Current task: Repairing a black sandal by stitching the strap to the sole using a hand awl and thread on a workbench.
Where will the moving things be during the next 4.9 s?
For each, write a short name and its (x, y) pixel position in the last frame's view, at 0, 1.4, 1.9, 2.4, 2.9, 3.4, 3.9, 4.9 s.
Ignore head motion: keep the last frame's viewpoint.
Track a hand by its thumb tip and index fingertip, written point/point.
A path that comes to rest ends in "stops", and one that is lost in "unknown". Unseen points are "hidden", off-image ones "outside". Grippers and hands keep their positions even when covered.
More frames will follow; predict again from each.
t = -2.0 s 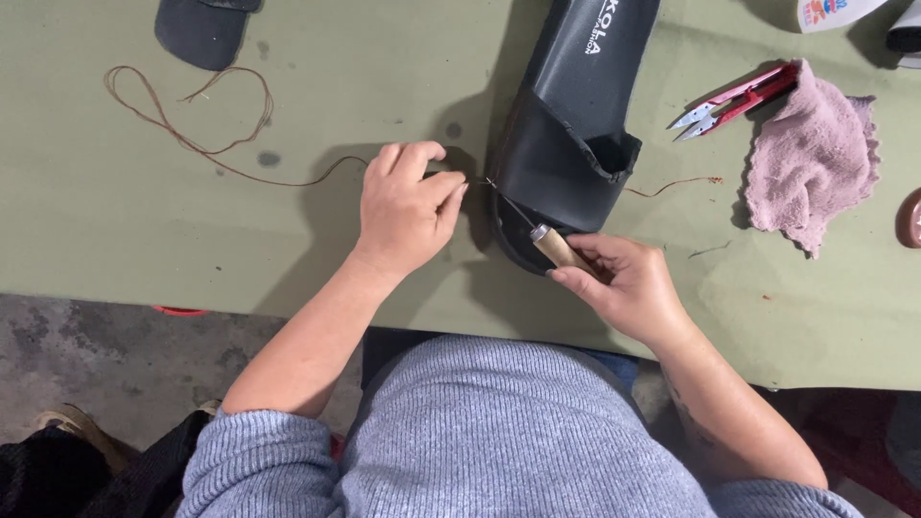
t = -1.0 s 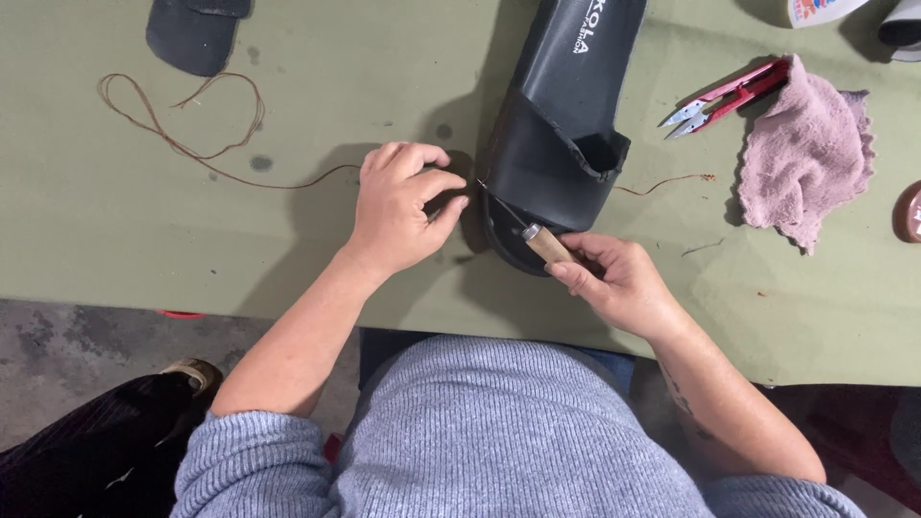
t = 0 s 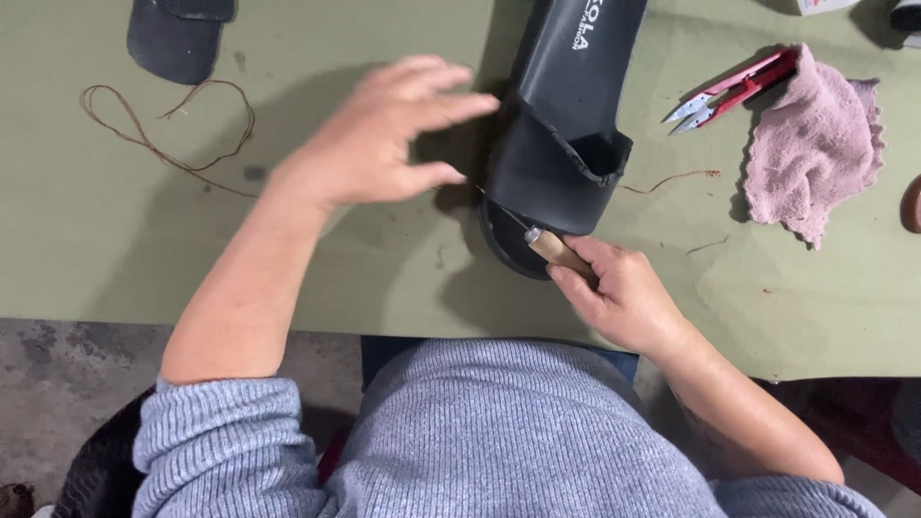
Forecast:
long brown thread: (247, 194) (247, 194) (247, 194) (247, 194) (296, 199) (295, 200) (296, 198) (245, 162)
left hand: (454, 179)/(496, 101) (487, 213)/(514, 137) (495, 218)/(515, 141) (471, 200)/(461, 191) (476, 193)/(475, 201) (475, 194)/(472, 201) (478, 195)/(471, 203) (433, 134)/(466, 103)
right hand: (559, 268)/(581, 284) (558, 272)/(560, 246) (546, 264)/(551, 252) (553, 264)/(576, 279) (549, 266)/(553, 257) (554, 262)/(555, 269) (551, 264)/(552, 262) (555, 268)/(555, 256)

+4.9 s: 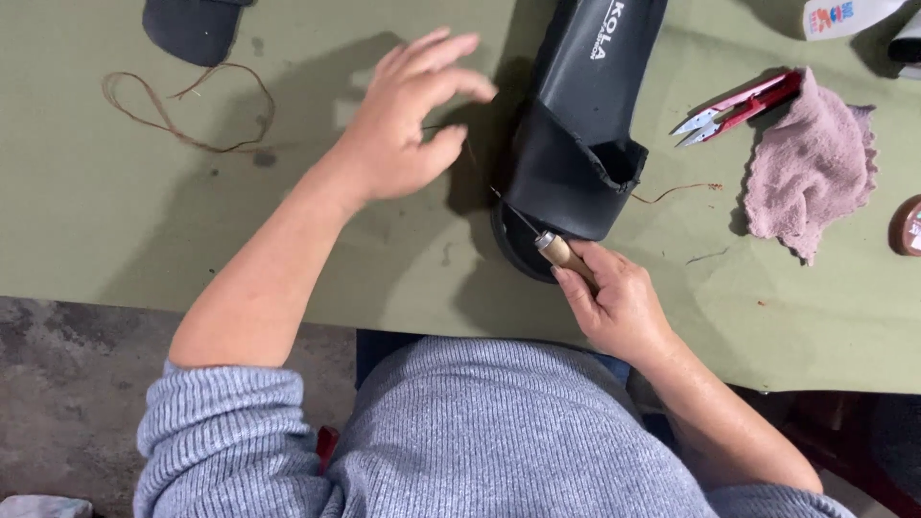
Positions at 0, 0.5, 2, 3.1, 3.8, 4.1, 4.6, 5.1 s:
wooden-handled awl: (557, 252) (556, 257) (593, 265) (635, 285) (620, 299) (622, 296) (615, 301) (595, 296)
black slide sandal: (581, 118) (581, 120) (594, 123) (600, 128) (601, 153) (596, 163) stops
long brown thread: (266, 145) (318, 119) (348, 125) (343, 165) (358, 183) (352, 182) (366, 187) (365, 185)
left hand: (453, 131)/(488, 102) (549, 67)/(590, 65) (605, 143)/(553, 160) (605, 165)/(555, 161) (584, 114)/(578, 120) (482, 215)/(471, 237) (510, 250)/(509, 252) (523, 237)/(522, 228)
right hand: (563, 271)/(563, 260) (566, 279)/(570, 259) (596, 283)/(603, 256) (651, 284)/(619, 302) (626, 321)/(627, 284) (630, 324)/(644, 289) (618, 327)/(640, 309) (586, 308)/(606, 292)

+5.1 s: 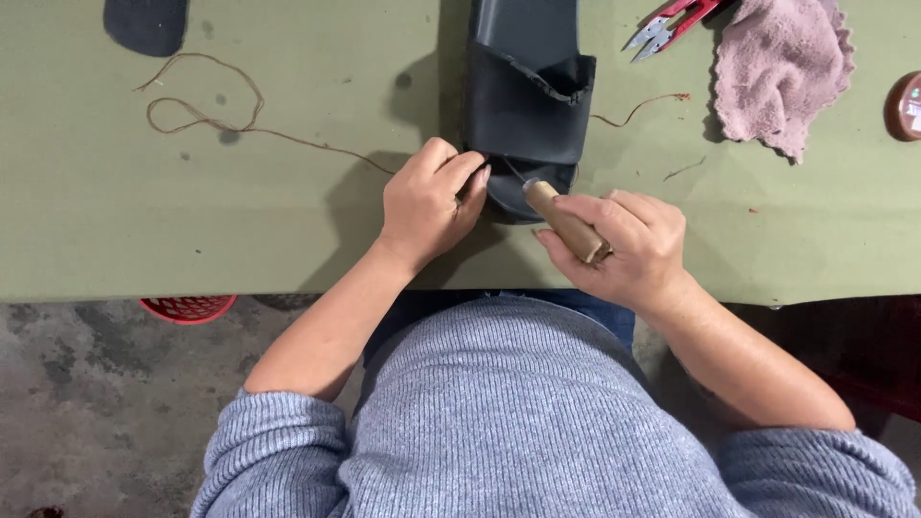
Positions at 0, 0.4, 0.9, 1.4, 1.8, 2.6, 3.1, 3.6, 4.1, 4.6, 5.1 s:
wooden-handled awl: (555, 211) (523, 214) (502, 229) (510, 205) (586, 179) (570, 189) (772, 284) (611, 131) stops
long brown thread: (325, 147) (326, 148) (325, 148) (325, 149) (326, 147) (327, 148) (330, 147) (316, 145) (315, 140) (372, 148) (321, 142)
left hand: (482, 172)/(480, 163) (481, 177)/(479, 167) (477, 180)/(481, 165) (478, 177)/(481, 165) (475, 170)/(477, 162) (464, 174)/(474, 166) (460, 163)/(461, 156) (451, 160)/(455, 130) (442, 152)/(451, 155) (353, 156)/(348, 150) (449, 159)/(452, 137)
right hand: (549, 226)/(563, 203) (518, 272)/(514, 266) (492, 282)/(487, 279) (501, 258)/(495, 257) (611, 185)/(621, 184) (615, 168)/(609, 165) (825, 237)/(850, 206) (680, 146)/(662, 150) (516, 180)/(515, 174) (513, 190)/(515, 178) (487, 192)/(489, 170)

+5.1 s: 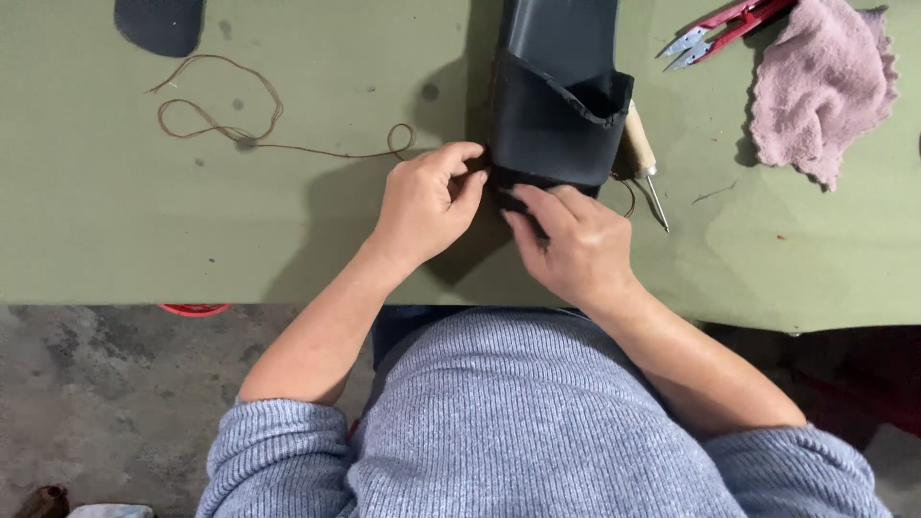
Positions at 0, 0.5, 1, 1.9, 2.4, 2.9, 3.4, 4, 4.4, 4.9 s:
black slide sandal: (558, 82) (558, 77) (562, 73) (556, 59) (560, 56) (562, 65) (572, 55) stops
left hand: (476, 175)/(481, 153) (480, 169)/(482, 174) (478, 166)/(483, 169) (479, 166)/(484, 160) (480, 165)/(486, 157) (477, 168)/(486, 161) (484, 172)/(491, 169) (486, 174)/(489, 174) (484, 172)/(487, 178) (474, 171)/(481, 179)
right hand: (517, 213)/(520, 192) (507, 186)/(515, 174) (516, 192)/(518, 186) (511, 169)/(511, 163) (502, 179)/(507, 173) (512, 182)/(514, 197) (521, 174)/(521, 184) (507, 192)/(507, 195) (502, 201)/(512, 182) (520, 184)/(522, 189)

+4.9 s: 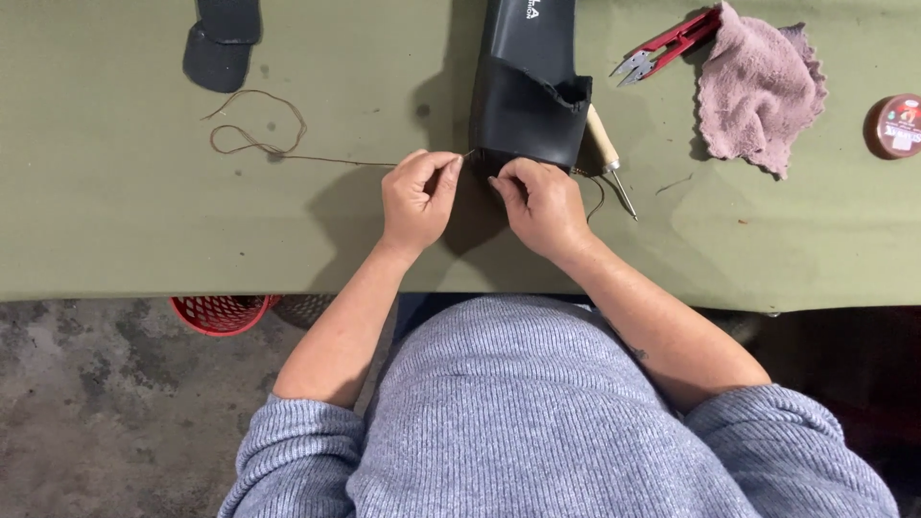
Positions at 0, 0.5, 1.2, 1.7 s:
left hand: (454, 159)/(462, 168) (467, 172)/(469, 178) (450, 173)/(455, 184) (470, 206)/(459, 190)
right hand: (498, 177)/(501, 183) (489, 189)/(495, 182) (490, 197)/(498, 185) (499, 208)/(496, 200)

